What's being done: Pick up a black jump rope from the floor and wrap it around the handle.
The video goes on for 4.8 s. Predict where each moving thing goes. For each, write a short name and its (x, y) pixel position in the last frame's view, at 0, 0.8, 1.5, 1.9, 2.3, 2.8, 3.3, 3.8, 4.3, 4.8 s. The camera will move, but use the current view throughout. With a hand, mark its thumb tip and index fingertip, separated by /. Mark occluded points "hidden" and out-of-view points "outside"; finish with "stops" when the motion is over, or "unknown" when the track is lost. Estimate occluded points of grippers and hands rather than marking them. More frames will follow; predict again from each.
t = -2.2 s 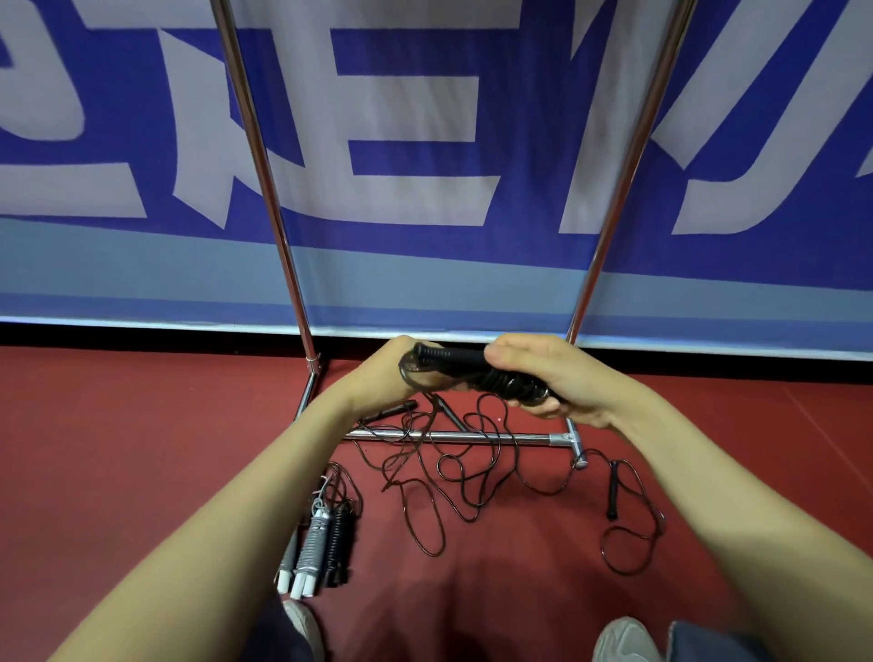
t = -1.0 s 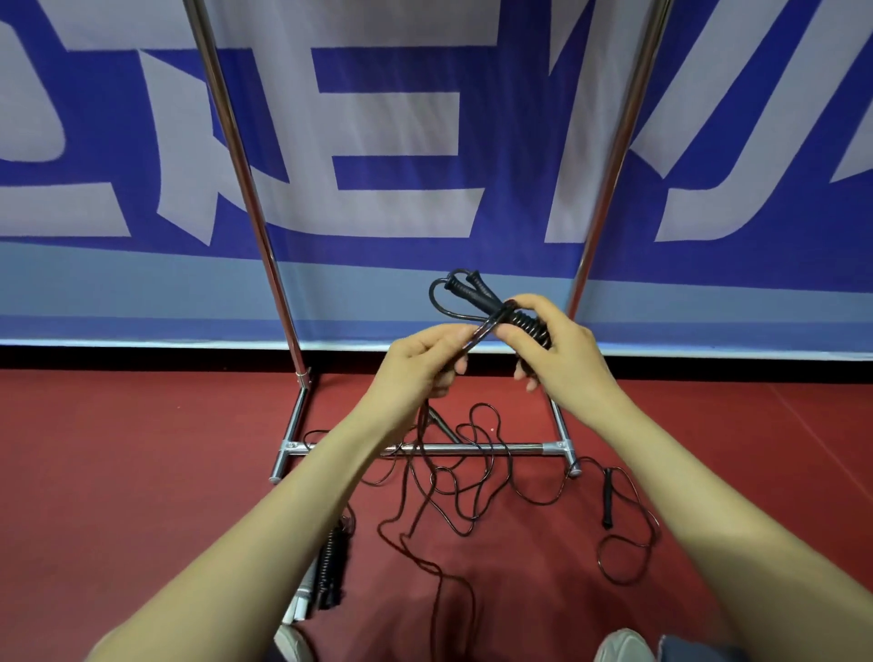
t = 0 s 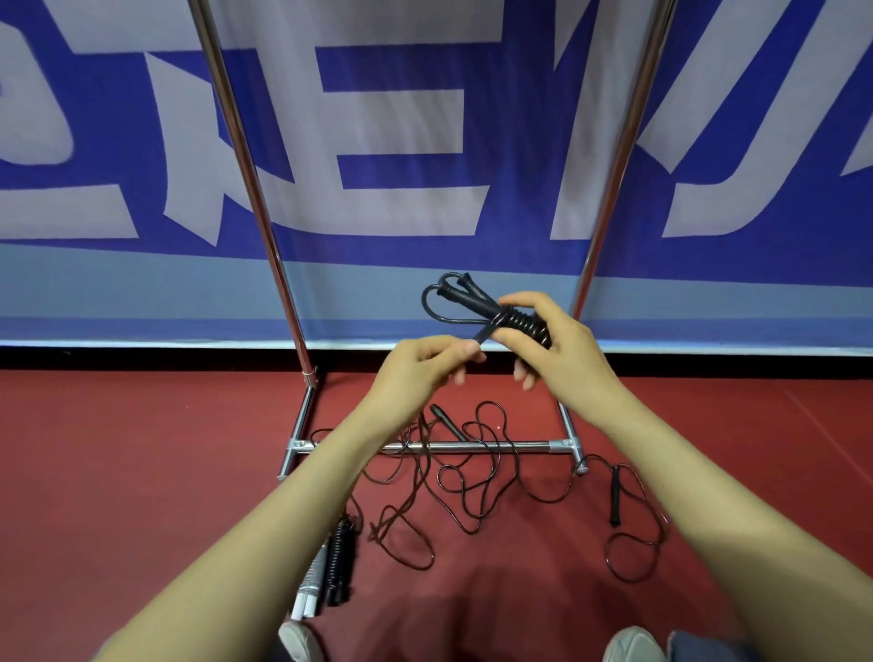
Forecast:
black jump rope: (502, 317) (466, 320) (458, 320) (456, 325) (448, 328) (448, 326) (449, 341) (456, 340) (454, 343) (486, 302)
left hand: (475, 340)/(484, 355) (449, 330)/(454, 316) (443, 327)/(449, 323) (444, 329)/(441, 322) (434, 327)/(429, 324) (429, 317)/(429, 313) (434, 330)/(440, 338) (438, 326)/(448, 350) (436, 326)/(448, 351) (439, 339)/(460, 351)
right hand: (498, 330)/(495, 308) (488, 336)/(475, 337) (477, 349)/(494, 340) (489, 337)/(482, 336) (483, 345)/(493, 334) (472, 350)/(481, 334) (438, 392)/(462, 323) (447, 356)/(473, 301) (434, 363)/(437, 297) (476, 315)/(484, 284)

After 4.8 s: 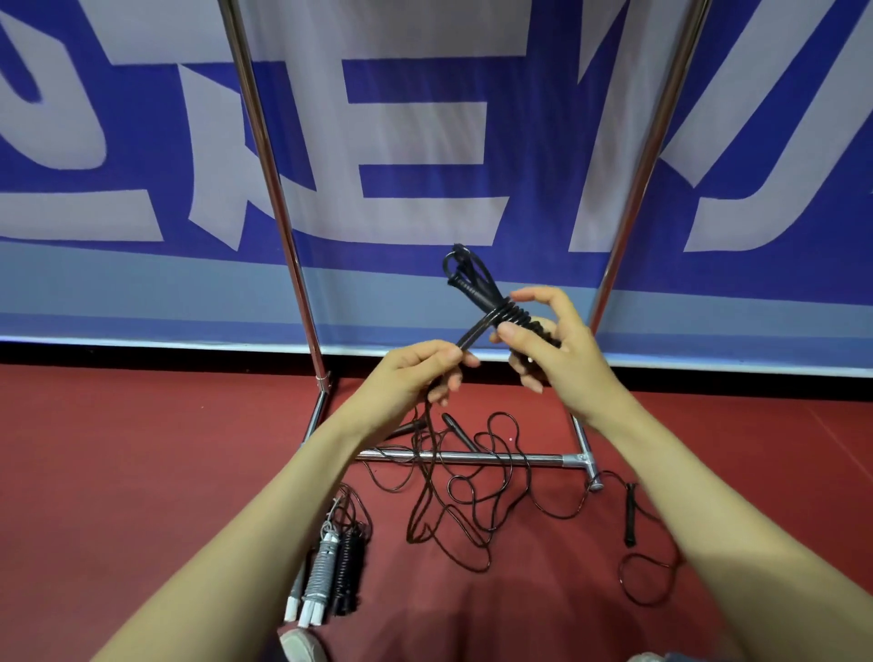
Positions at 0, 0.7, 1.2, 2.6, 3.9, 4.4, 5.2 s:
black jump rope: (507, 315) (504, 380) (520, 340) (508, 414) (522, 371) (551, 332) (525, 436)
left hand: (460, 352)/(479, 364) (483, 367)/(474, 385) (486, 356)/(504, 370) (482, 394)/(481, 392) (491, 369)/(483, 357) (481, 361)/(500, 370) (504, 404)/(497, 413)
right hand: (497, 328)/(506, 297) (485, 396)/(495, 367) (510, 348)/(508, 306) (495, 432)/(491, 379) (507, 378)/(498, 322) (533, 341)/(536, 305) (518, 453)/(512, 427)

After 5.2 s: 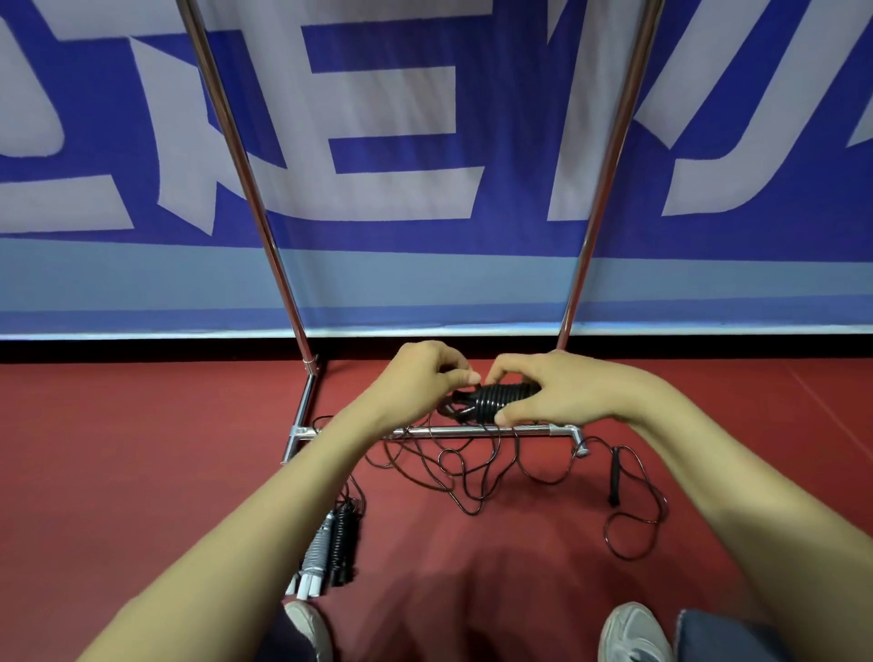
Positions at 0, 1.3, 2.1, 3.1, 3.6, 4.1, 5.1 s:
black jump rope: (499, 401) (507, 319) (493, 421) (516, 315) (487, 422) (503, 378) (522, 315)
left hand: (478, 372)/(472, 381) (450, 321)/(466, 346) (447, 407)/(444, 412) (454, 338)/(474, 336) (447, 405)/(440, 405) (468, 347)/(478, 343) (458, 362)/(469, 364)
right hand: (492, 418)/(487, 393) (493, 328)/(491, 279) (487, 447)/(450, 404) (499, 321)/(496, 270) (487, 440)/(447, 400) (485, 393)/(470, 322) (504, 327)/(493, 263)

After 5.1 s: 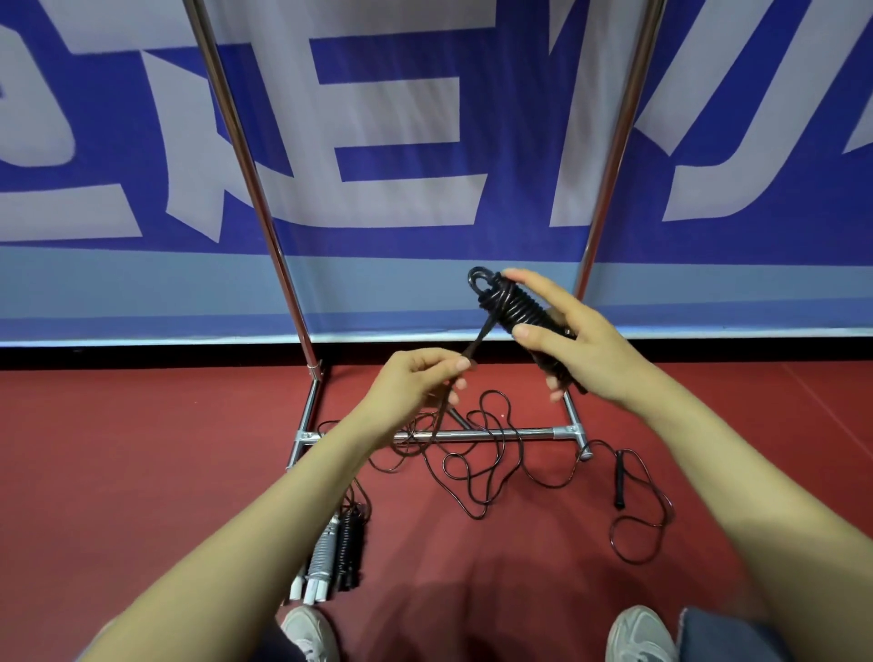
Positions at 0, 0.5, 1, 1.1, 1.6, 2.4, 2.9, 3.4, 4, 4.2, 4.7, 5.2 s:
black jump rope: (529, 319) (490, 446) (488, 406) (493, 388) (493, 335) (480, 331) (453, 349) (463, 369) (441, 367) (446, 374) (448, 375) (448, 384)
right hand: (512, 330)/(501, 269) (475, 470)/(452, 410) (477, 432)/(465, 368) (476, 405)/(459, 336) (472, 354)/(476, 291) (463, 351)/(474, 277) (427, 393)/(454, 303) (490, 356)/(468, 332) (494, 347)/(501, 350) (494, 373)/(488, 358) (512, 338)/(514, 313) (504, 344)/(504, 329)

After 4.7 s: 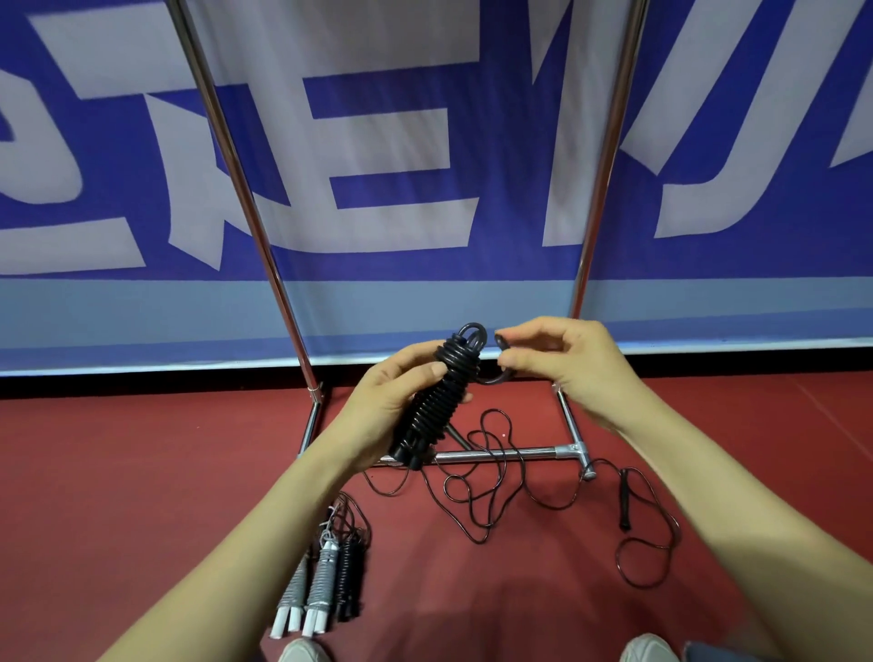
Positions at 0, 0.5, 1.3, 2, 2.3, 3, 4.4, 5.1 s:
black jump rope: (435, 401) (435, 411) (427, 413) (444, 411) (464, 390) (451, 385) (453, 449) (483, 455)
left hand: (445, 370)/(460, 349) (450, 380)/(468, 350) (441, 375)/(461, 345) (465, 386)/(482, 350) (469, 398)/(492, 359) (457, 392)/(474, 355) (476, 422)/(496, 399) (523, 408)/(495, 399)
right hand: (497, 362)/(499, 338) (491, 369)/(490, 353) (479, 369)/(485, 355) (490, 363)/(506, 353) (491, 373)/(486, 361) (482, 356)/(484, 354) (483, 386)/(480, 391) (531, 324)/(532, 329)

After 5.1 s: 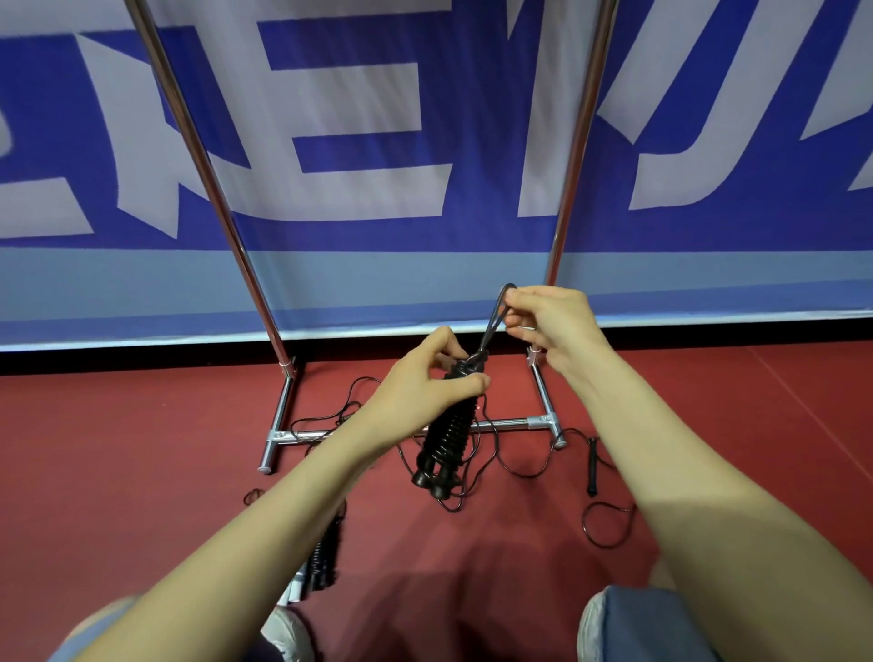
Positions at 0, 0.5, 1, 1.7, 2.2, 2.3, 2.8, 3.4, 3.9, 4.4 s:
black jump rope: (450, 426) (421, 461) (391, 432) (346, 536) stops
black jump rope: (491, 455) (491, 455) (491, 455) (491, 455) (491, 455) (491, 455) (491, 455) (422, 410) (401, 496) (397, 441)
left hand: (490, 378)/(463, 369) (459, 416)/(422, 407) (384, 418)/(386, 383) (304, 555)/(301, 531) (333, 528)/(333, 504) (362, 507)/(358, 484) (438, 508)/(442, 492) (430, 463)/(430, 463) (440, 421)/(431, 382) (436, 388)/(392, 355)
right hand: (501, 294)/(502, 299) (477, 358)/(473, 326) (381, 461)/(390, 376) (339, 557)/(355, 507) (358, 540)/(370, 494) (387, 514)/(396, 481) (481, 494)/(469, 478) (469, 447)/(470, 449) (457, 356)/(457, 365) (446, 321)/(435, 332)

